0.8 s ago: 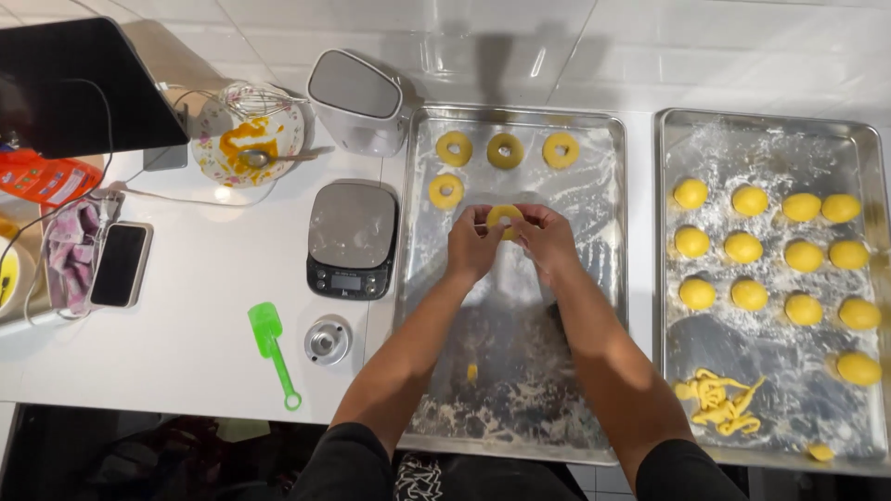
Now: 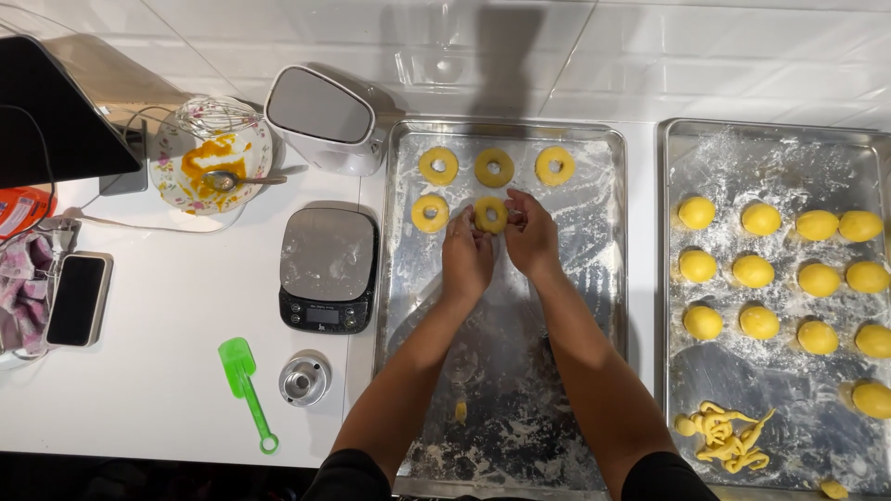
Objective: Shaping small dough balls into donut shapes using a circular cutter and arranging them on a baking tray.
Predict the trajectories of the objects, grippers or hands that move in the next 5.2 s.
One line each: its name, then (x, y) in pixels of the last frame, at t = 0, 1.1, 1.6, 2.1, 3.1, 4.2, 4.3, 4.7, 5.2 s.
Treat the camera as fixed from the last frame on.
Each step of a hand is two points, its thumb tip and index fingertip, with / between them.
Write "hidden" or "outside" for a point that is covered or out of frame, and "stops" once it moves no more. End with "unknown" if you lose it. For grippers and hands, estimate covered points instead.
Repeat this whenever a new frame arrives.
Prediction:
yellow dough ball: (696, 213) (696, 213) (689, 205) (697, 224) (587, 443) (495, 430) (496, 418) (489, 430) (491, 384)
small dough scrap: (461, 411) (461, 411) (461, 411) (461, 411) (459, 397) hidden hidden outside outside
left hand: (483, 236)/(467, 206) (367, 433)/(348, 408) unknown
right hand: (512, 227)/(510, 194) (776, 271)/(804, 244) (677, 208)/(680, 197) (682, 230)/(699, 199) (602, 436)/(586, 416) outside outside (560, 458)/(606, 429) (552, 443)/(587, 410)

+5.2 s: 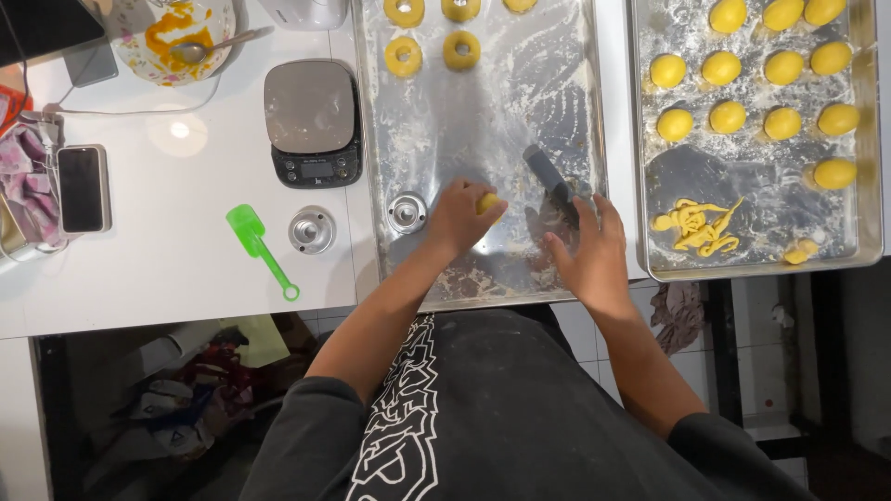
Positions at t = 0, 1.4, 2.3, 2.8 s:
gray rolling pin: (554, 184) (489, 207) (502, 191) (502, 184)
left hand: (502, 206)/(492, 194) (455, 207)/(466, 200) (471, 176)/(473, 176) (482, 169)/(484, 153)
right hand: (549, 235)/(577, 200) (509, 225)/(502, 203) (524, 202)/(521, 179) (527, 192)/(526, 171)

